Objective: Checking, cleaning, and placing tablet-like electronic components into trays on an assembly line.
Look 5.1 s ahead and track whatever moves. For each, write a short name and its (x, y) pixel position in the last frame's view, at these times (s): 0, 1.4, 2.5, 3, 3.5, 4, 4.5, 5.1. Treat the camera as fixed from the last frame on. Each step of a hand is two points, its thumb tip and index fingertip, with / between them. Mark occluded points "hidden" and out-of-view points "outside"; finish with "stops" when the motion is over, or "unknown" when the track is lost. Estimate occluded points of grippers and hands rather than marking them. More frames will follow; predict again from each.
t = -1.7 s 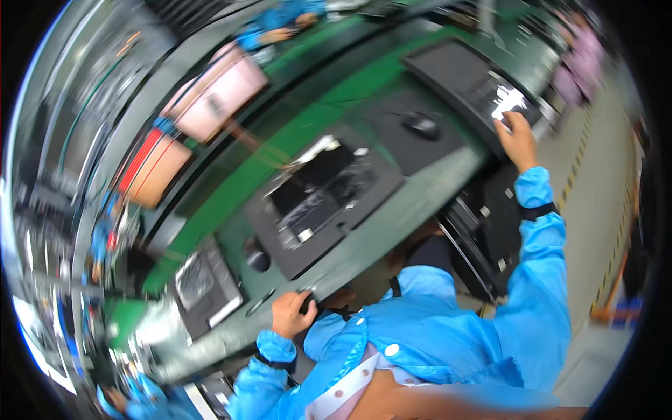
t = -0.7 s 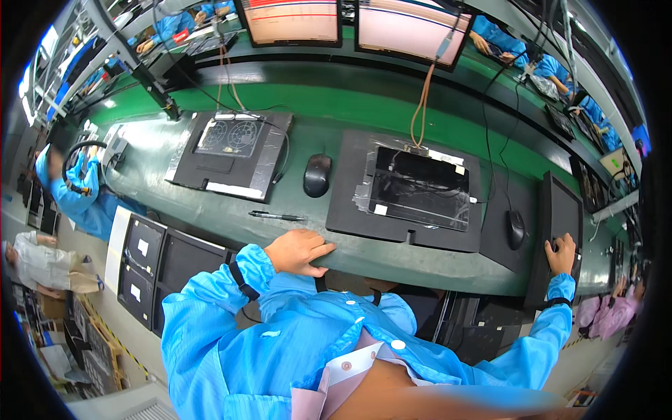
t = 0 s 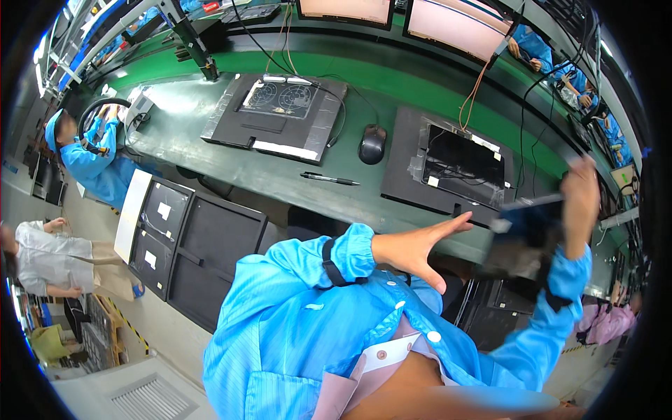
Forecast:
black tablet in protective film: (525, 237) (283, 204) (254, 179) (249, 170) (250, 174) (255, 162) (275, 107) (286, 107)
black cable with dark plug: (331, 140) (331, 140) (345, 157) (295, 172) (300, 178) (313, 171) (326, 142) (338, 117)
left hand: (439, 293)/(465, 215) (265, 221)/(277, 211) (243, 189)/(254, 177) (240, 183)/(248, 172) (243, 185)/(252, 175) (251, 173)/(262, 162) (281, 110)/(290, 106) (266, 137)/(251, 108)
right hand: (574, 174)/(569, 162) (372, 151)/(384, 131) (357, 155)/(349, 143) (307, 183)/(302, 168) (312, 186)/(308, 174) (320, 177)/(318, 167) (315, 138)/(312, 119) (315, 146)/(315, 132)

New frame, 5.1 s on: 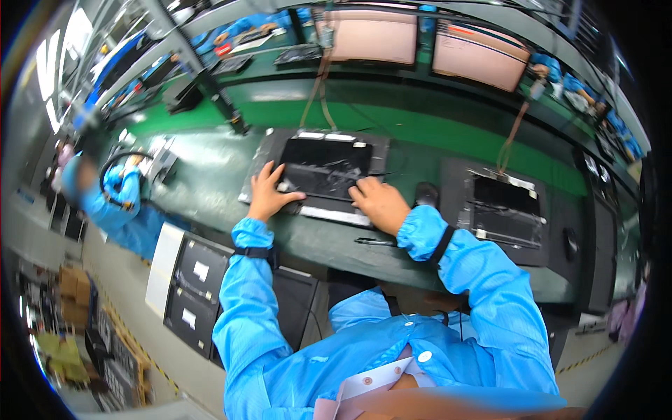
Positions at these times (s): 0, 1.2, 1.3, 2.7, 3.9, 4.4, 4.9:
black tablet in protective film: (326, 169) (300, 160) (301, 160) (327, 164) stops
black foam tray: (599, 257) (599, 257) (599, 257) (571, 282) (551, 363) (530, 363) (535, 362)
black tablet in protective film: hidden hidden hidden (516, 353) (510, 372) (506, 364) (509, 358)
left hand: (302, 196)/(282, 166) (278, 186)/(265, 157) (278, 186)/(265, 157) (520, 302)/(534, 286) (513, 351)/(524, 341) (489, 334)/(494, 326) (453, 251)/(453, 251)
right hand: (358, 206)/(357, 192) (503, 248)/(512, 225) (535, 243)/(547, 227) (525, 361)/(515, 367) (530, 401)/(536, 397) (519, 393)/(516, 386) (560, 315)/(564, 326)

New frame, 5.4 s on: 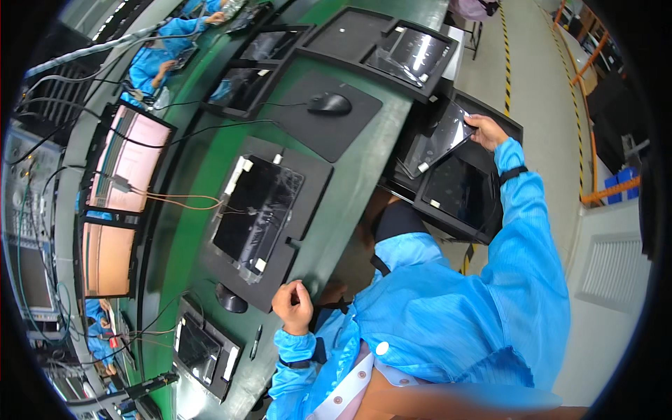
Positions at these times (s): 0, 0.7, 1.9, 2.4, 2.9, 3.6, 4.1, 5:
black tablet in protective film: (439, 139) (492, 132) hidden (486, 132) stops
black foam tray: (255, 69) (255, 69) (245, 87) (282, 46) (376, 48) stops
black tablet in protective film: (240, 88) (240, 88) (229, 107) (249, 68) (346, 29) stops
black tablet in protective film: (270, 45) (270, 45) (250, 61) (304, 20) (412, 47) stops
black tablet in protective film: (257, 213) (257, 213) (257, 213) (257, 213) (257, 213) (260, 214) (235, 391) (260, 418)
black pen: (256, 342) (256, 342) (256, 342) (256, 342) (256, 342) (256, 342) (274, 336) (301, 325)
left hand: (298, 283)/(299, 284) (299, 279)/(300, 280) (330, 278)/(326, 276) (323, 280)/(320, 280) (307, 274)/(298, 270) (285, 227)/(258, 206) (246, 394)/(239, 381) (278, 407)/(272, 396)
right hand: (465, 116)/(464, 118) (520, 156)/(516, 154) (275, 60)/(286, 68) (315, 37)/(310, 37) (319, 99)/(319, 102) (289, 157)/(281, 149) (269, 313)/(255, 309) (280, 390)/(275, 387)

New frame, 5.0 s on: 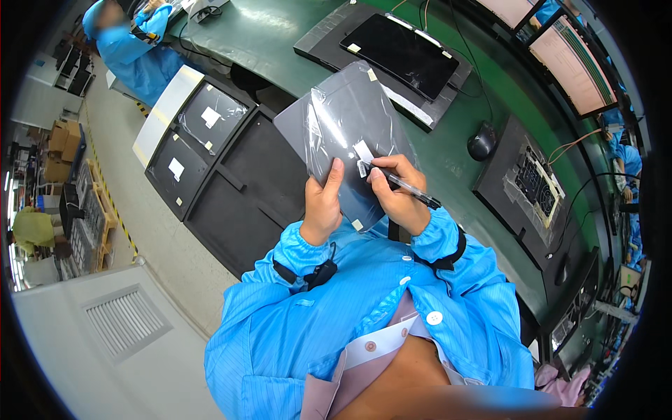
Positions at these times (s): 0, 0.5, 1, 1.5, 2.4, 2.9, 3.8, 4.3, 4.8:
black tablet in protective film: (587, 285) (587, 285) (587, 285) (587, 285) (593, 288) (480, 194) (483, 134) (471, 134) (478, 156)
black tablet in protective film: (346, 142) (286, 170) (279, 154) (282, 163) stops
black pen: (404, 186) (436, 148) (384, 130) (341, 117) hidden hidden hidden hidden hidden
black cable with white plug: hidden hidden (551, 255) (551, 255) (551, 255) (551, 255) (545, 218) (538, 213) (508, 244)
left hand: (334, 160)/(345, 148) (264, 168)/(277, 161) (246, 162)/(242, 152) (237, 139)/(232, 143) (488, 179)/(491, 157) (485, 196)/(491, 201) (492, 144)/(500, 141) (480, 146)/(487, 148) (489, 184)/(493, 164)
right hand: (372, 173)/(373, 163) (439, 167)/(446, 160) (513, 226)/(524, 217) (573, 299)/(571, 300) (585, 313)/(586, 307) (557, 256)/(567, 258) (539, 228)/(542, 218) (533, 221)/(534, 212) (541, 199)/(540, 192)

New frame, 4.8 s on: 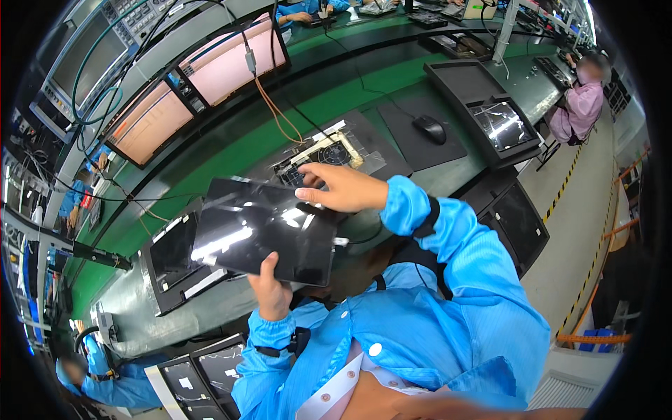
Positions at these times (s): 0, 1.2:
black tablet in protective film: (268, 231) (334, 170)
left hand: (273, 253)/(263, 235) (329, 212)/(297, 185)
right hand: (305, 192)/(309, 180) (358, 142)/(356, 126)

